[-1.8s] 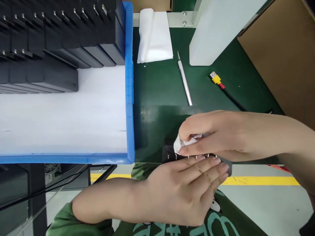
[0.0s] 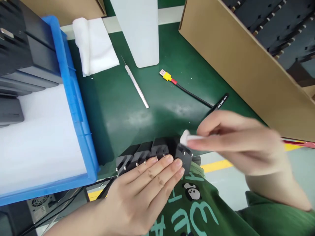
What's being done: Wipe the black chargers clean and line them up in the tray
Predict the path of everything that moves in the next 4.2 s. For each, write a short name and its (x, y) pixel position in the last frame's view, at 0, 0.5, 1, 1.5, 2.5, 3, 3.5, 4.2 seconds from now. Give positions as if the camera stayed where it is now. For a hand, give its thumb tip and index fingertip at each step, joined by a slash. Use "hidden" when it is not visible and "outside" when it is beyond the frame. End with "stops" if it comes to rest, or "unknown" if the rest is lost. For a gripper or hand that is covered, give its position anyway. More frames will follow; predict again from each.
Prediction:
white wiping cloth: (188, 138) (213, 155) (192, 162) (220, 191) hidden hidden hidden hidden
black charger: (125, 163) (125, 165) hidden hidden (81, 176) (103, 167) (63, 201) hidden
black charger: (143, 157) (143, 157) (148, 168) (135, 177) (95, 202) (93, 204) outside hidden
black charger: (160, 151) (160, 150) (163, 162) (163, 157) (109, 225) outside outside hidden
black charger: (184, 158) (182, 156) (182, 164) (177, 165) (177, 165) (177, 165) (177, 165) hidden
left hand: (160, 195)/(181, 173) (163, 185)/(180, 170) (168, 175)/(153, 139) (173, 165)/(156, 142) outside/(99, 155) (30, 182)/(113, 153) unknown
right hand: (211, 138)/(192, 148) (211, 163)/(196, 159) (197, 156)/(187, 148) (214, 174)/(203, 170) unknown

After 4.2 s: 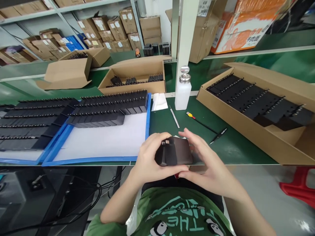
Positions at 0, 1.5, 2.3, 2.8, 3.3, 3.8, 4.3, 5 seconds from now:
black charger: (160, 153) (174, 163) (170, 153) (188, 155) (221, 174) (186, 158) (186, 157) (187, 172)
black charger: (170, 152) (231, 162) (207, 153) (204, 156) (201, 158) (198, 160) (198, 162) (203, 170)
black charger: (183, 151) (248, 163) (229, 155) (226, 160) (224, 167) (222, 174) (221, 177) (227, 183)
left hand: (184, 168)/(171, 138) (185, 232)/(169, 142) (104, 193)/(159, 124) (214, 229)/(201, 137) unknown
right hand: (182, 171)/(185, 133) (247, 203)/(209, 146) (216, 172)/(213, 137) (204, 174)/(207, 145) unknown

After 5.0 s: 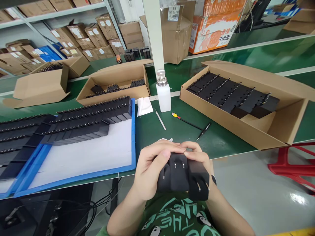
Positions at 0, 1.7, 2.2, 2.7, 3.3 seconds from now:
black charger: (164, 177) (189, 140) (206, 129) (250, 132) (262, 107)
black charger: (179, 172) (200, 133) (216, 123) (289, 125) (265, 108)
black charger: (198, 182) (299, 108) (251, 105) (264, 102) hidden
left hand: (169, 150)/(186, 153) (198, 119)/(199, 117) (211, 111)/(214, 111) (250, 114)/(261, 118) (276, 114)/(260, 106)
right hand: (187, 170)/(186, 155) (280, 111)/(292, 104) (241, 111)/(243, 104) (289, 121)/(282, 114) (257, 113)/(260, 109)

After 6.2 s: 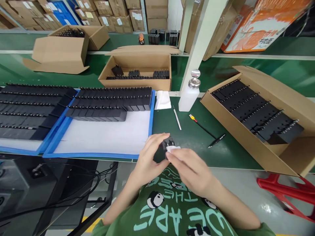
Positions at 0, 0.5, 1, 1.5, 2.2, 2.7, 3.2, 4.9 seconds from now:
white wiping cloth: (173, 149) (186, 148) (180, 157) (185, 157) (214, 167) (177, 144) (188, 126) hidden
black charger: (168, 146) (174, 150) (184, 150) (182, 151) (175, 141) (177, 137) (167, 134) hidden
left hand: (168, 154)/(170, 137) (175, 158)/(176, 140) (179, 160)/(188, 146) (181, 161)/(187, 144) (175, 149)/(171, 129) (164, 131)/(180, 132) (160, 130)/(170, 128) (103, 115)/(101, 106)
right hand: (181, 159)/(172, 153) (193, 157)/(184, 150) (187, 176)/(180, 169) (194, 177)/(185, 167) (220, 166)/(217, 166) (186, 160)/(180, 153) (190, 145)/(184, 134) unknown

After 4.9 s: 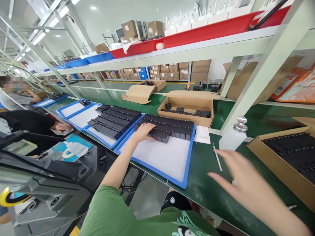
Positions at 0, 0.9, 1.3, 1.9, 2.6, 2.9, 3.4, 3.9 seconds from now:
white wiping cloth: hidden (248, 190) (248, 190) (261, 215) (289, 234) (280, 146) (247, 124) (265, 219)
row of four black chargers: (158, 134) (163, 139) (223, 196) (221, 192) (222, 192) (220, 195) (220, 195) (224, 194)
left hand: (155, 134)/(155, 127) (166, 146)/(162, 135) (221, 207)/(214, 184) (212, 204)/(214, 174) (214, 202)/(215, 174) (207, 201)/(214, 173) (209, 201)/(215, 172) (219, 205)/(221, 177)

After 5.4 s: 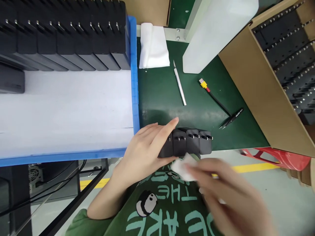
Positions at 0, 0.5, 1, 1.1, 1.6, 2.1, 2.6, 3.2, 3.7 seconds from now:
white wiping cloth: (185, 167) (218, 142) (248, 144) (218, 141) (213, 142) (211, 141) (230, 136) (185, 116) (172, 127)
row of four black chargers: (186, 142) (198, 142) (198, 141) (197, 141) (195, 138) (195, 139) (187, 141) (185, 137) (185, 141)
left hand: (175, 150)/(178, 120) (195, 151)/(199, 127) (196, 146)/(199, 130) (197, 145)/(199, 130) (196, 142)/(200, 129) (192, 141)/(199, 129) (210, 175)/(216, 166) (197, 161)/(205, 153) (197, 159)/(204, 153)
right hand: (214, 183)/(192, 171) (213, 157)/(216, 139) (240, 161)/(248, 145) (219, 156)/(209, 142) (205, 160)/(192, 147) (203, 159)/(189, 150) (238, 135)/(234, 128) (196, 121)/(180, 127) (182, 133)/(180, 147)

